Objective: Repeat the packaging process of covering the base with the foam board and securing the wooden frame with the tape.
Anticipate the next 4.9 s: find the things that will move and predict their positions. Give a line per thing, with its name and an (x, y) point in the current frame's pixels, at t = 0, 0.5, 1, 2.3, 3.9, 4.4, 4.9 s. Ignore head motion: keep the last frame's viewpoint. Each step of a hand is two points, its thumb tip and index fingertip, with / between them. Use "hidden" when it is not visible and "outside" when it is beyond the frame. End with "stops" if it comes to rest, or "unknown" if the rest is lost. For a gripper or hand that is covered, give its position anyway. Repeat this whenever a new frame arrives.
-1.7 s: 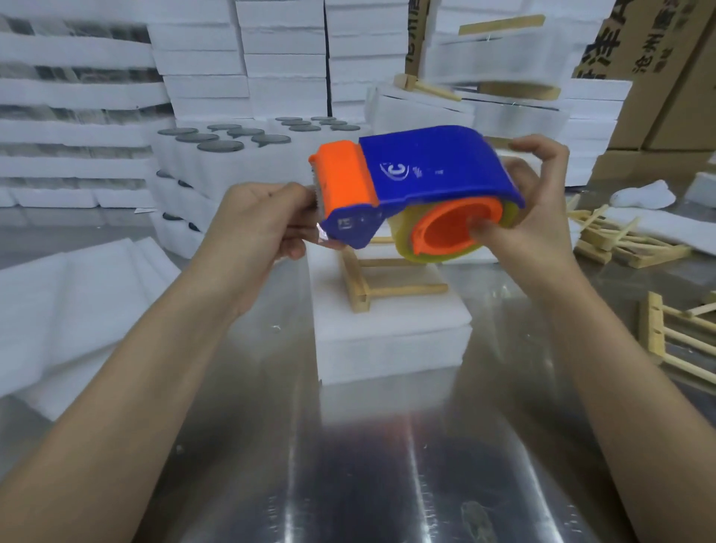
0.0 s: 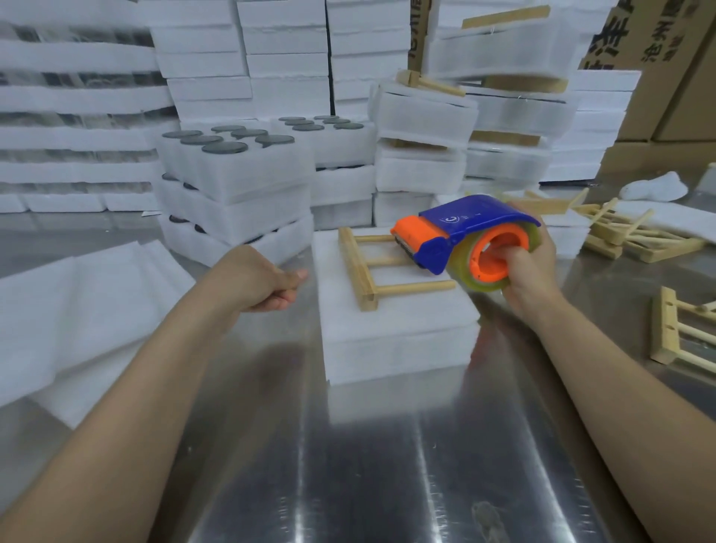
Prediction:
blue and orange tape dispenser: hidden (467, 245) (467, 232) (536, 238) (585, 245) (591, 260) (597, 278)
left hand: (310, 267)/(296, 290) (313, 317)/(299, 291) (372, 241)/(373, 251) (446, 243)/(440, 256) (453, 255)/(446, 258) (442, 254)/(432, 247) (383, 190)/(388, 170)

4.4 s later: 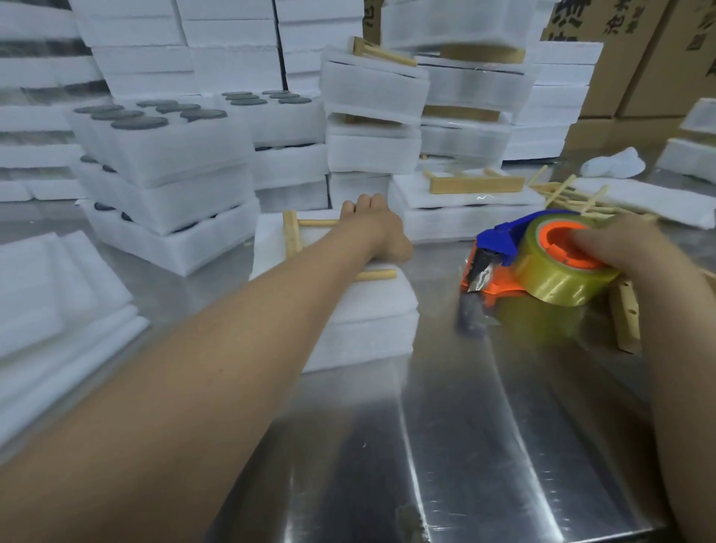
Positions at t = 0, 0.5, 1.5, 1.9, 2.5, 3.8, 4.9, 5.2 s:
blue and orange tape dispenser: (536, 238) (531, 257) stops
white foam base block: (364, 341) (364, 341) (330, 359) (362, 315) (477, 166) stops
white foam cover sheet: (375, 297) (375, 297) (320, 267) (354, 274) (480, 134) stops
wooden frame with three pegs: (313, 241) (313, 241) (310, 241) (344, 245) (478, 117) (472, 119) stops
white foam base holding six cups: (160, 137) (160, 137) (160, 137) (160, 137) (160, 137) (136, 130) (315, 290) (331, 293)
left hand: (392, 237)/(384, 230) (319, 168)/(326, 147) (232, 211)/(258, 225) (250, 224)/(283, 253) (258, 221)/(308, 256) (242, 218)/(286, 236) (275, 262)/(274, 250) (283, 263)/(294, 251)

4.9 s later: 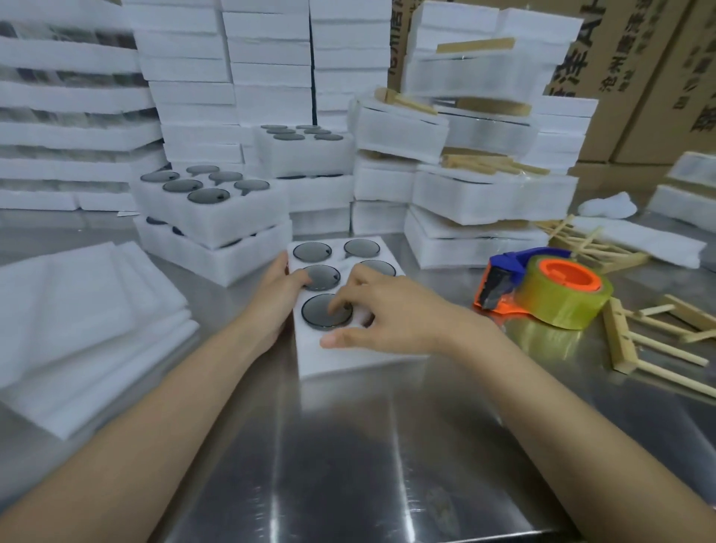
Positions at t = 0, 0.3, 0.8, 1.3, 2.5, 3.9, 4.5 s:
white foam base holding six cups: (352, 305) (365, 308) (369, 355) stops
white foam cover sheet: (56, 308) (56, 308) (56, 308) (28, 315) (361, 266) (368, 288) (367, 289)
left hand: (313, 279)/(316, 268) (320, 279)/(329, 270) (163, 294)/(120, 287) outside (324, 265)/(302, 232) (339, 280)/(328, 267) (332, 280)/(335, 268)
right hand: (320, 332)/(329, 319) (381, 271)/(372, 274) (387, 268)/(374, 273) (383, 268)/(372, 273) (416, 254)/(418, 246) (396, 269)/(400, 262) (393, 270)/(387, 269)

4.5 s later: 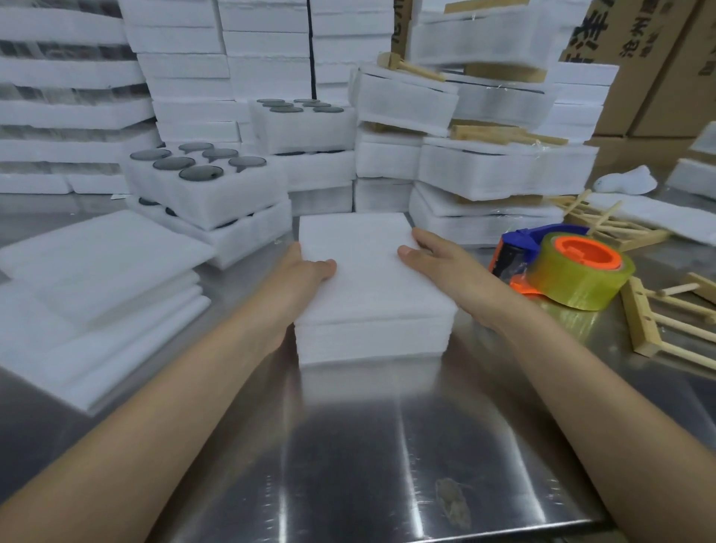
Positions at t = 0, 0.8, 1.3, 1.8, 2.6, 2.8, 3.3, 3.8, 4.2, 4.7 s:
blue and orange tape dispenser: (565, 266) (565, 266) (565, 266) (565, 266) (565, 266) (565, 266) (483, 173) (424, 136) (418, 162) (439, 149)
white foam cover sheet: (369, 266) (376, 266) (372, 291) stops
wooden frame with three pegs: (665, 322) (681, 244) (321, 233) (350, 247) stops
left hand: (332, 260)/(336, 246) (331, 260)/(333, 243) (325, 249)/(316, 240) (311, 250)/(324, 256) (299, 223)/(320, 236) (281, 224)/(291, 240) (286, 176)/(319, 171) (303, 148)/(368, 214) (317, 163)/(358, 175) (312, 155)/(336, 179)
right hand: (397, 249)/(391, 247) (666, 255)/(682, 236) (334, 225)/(347, 260) (356, 279)/(344, 270) (572, 184)/(557, 169) outside (527, 188)/(509, 177) (467, 163)/(453, 167) (450, 197)/(431, 171) (475, 176)/(470, 124)

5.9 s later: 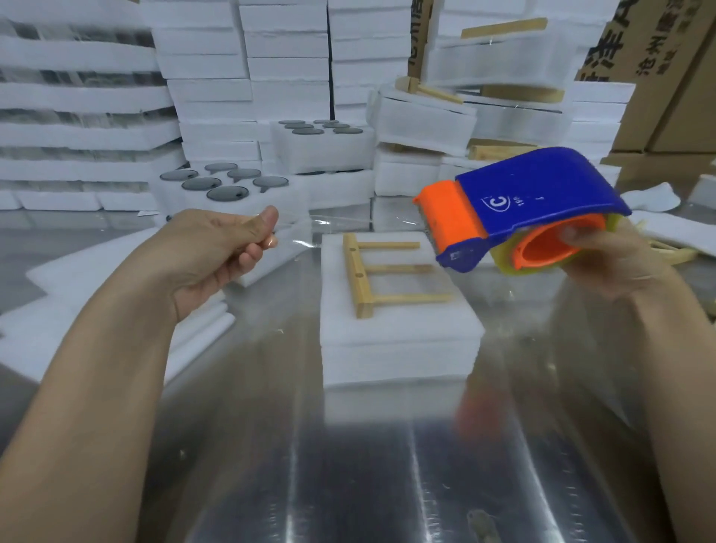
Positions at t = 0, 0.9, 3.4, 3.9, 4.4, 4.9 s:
blue and orange tape dispenser: (520, 210) (494, 233) (491, 254) (584, 255) (574, 265) (575, 252)
left hand: (282, 206)/(279, 233) (294, 258)/(289, 273) (384, 236)/(379, 234) (410, 238)/(377, 232) (475, 260)/(466, 275) (485, 256)/(484, 262)
right hand: (537, 233)/(535, 186) (520, 250)/(516, 203) (520, 280)/(516, 244) (607, 282)/(602, 232) (603, 280)/(587, 231) (611, 262)/(593, 219)

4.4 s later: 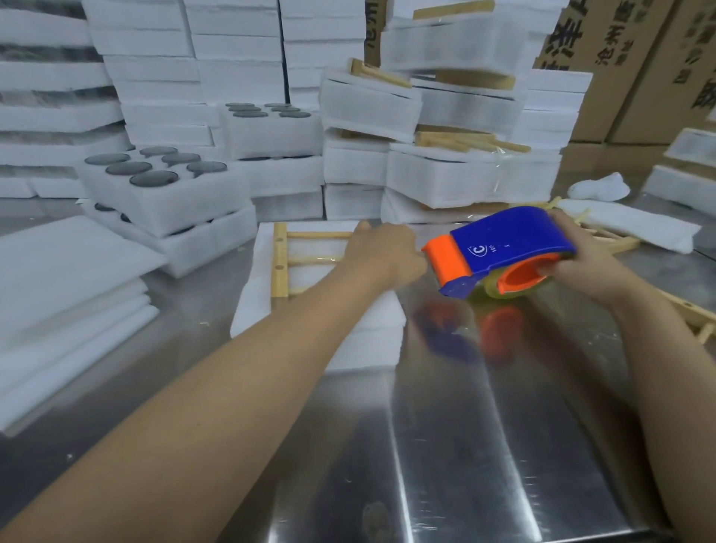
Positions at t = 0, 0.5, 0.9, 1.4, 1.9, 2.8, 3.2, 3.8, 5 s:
blue and orange tape dispenser: (499, 253) (495, 240) (539, 263) (526, 275) stops
white foam base holding six cups: (364, 349) (364, 349) (364, 349) (364, 349) (364, 349) (327, 377) (348, 283) (471, 122) (466, 116)
white foam cover sheet: (308, 280) (308, 280) (308, 280) (308, 280) (308, 280) (318, 280) (326, 241) (476, 90) (468, 83)
wooden frame with three pegs: (302, 262) (302, 262) (302, 262) (302, 262) (302, 262) (300, 261) (308, 221) (473, 75) (467, 71)
left hand: (412, 249)/(402, 265) (421, 245)/(420, 251) (408, 256)/(398, 265) (391, 273)/(394, 251) (288, 180)/(290, 151) (237, 222)/(287, 226) (227, 237)/(290, 243) (249, 231)/(316, 268) (193, 241)/(181, 192)
right hand: (539, 269)/(524, 220) (545, 250)/(528, 207) (570, 249)/(568, 262) (589, 193)/(594, 209) (427, 225)/(408, 221) (392, 211)/(341, 225) (377, 205)/(364, 193) (526, 75)/(537, 128) (331, 285)/(319, 295)

